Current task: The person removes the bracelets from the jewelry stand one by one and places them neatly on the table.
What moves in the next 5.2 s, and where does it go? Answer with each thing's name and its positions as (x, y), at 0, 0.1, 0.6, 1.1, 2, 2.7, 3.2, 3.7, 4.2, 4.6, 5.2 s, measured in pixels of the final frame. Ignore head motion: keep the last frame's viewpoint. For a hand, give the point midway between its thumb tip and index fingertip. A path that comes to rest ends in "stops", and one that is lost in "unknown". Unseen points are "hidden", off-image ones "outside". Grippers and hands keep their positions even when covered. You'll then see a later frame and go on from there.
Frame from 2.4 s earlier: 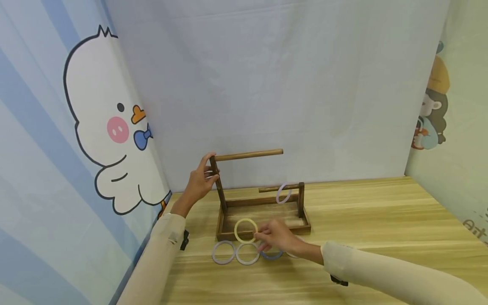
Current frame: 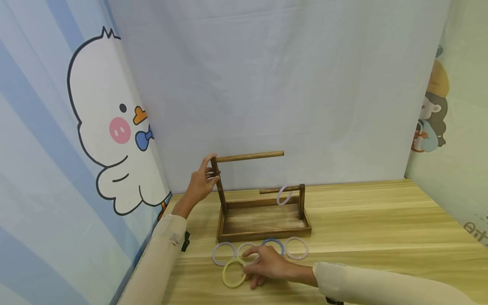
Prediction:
right hand: (240, 258) (239, 259) (235, 259) (237, 260) (245, 246) (264, 230) (272, 221) (277, 214) (276, 207) (273, 203) (270, 200)

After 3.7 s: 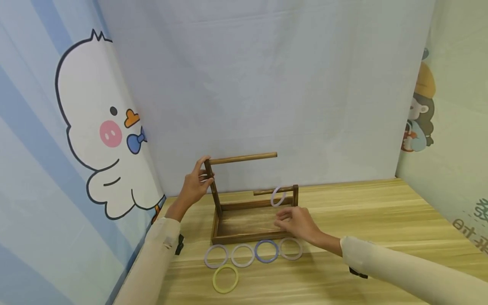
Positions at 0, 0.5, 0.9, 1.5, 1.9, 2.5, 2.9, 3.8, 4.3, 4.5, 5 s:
light purple bracelet: (278, 197) (278, 197) (278, 197) (276, 196) (274, 196) (268, 197) (262, 198) (251, 207) (252, 225) (252, 234) (253, 255)
right hand: (271, 215) (270, 209) (267, 204) (264, 201) (265, 202) (263, 202) (260, 200) (254, 205) (256, 217) (256, 225) (255, 240)

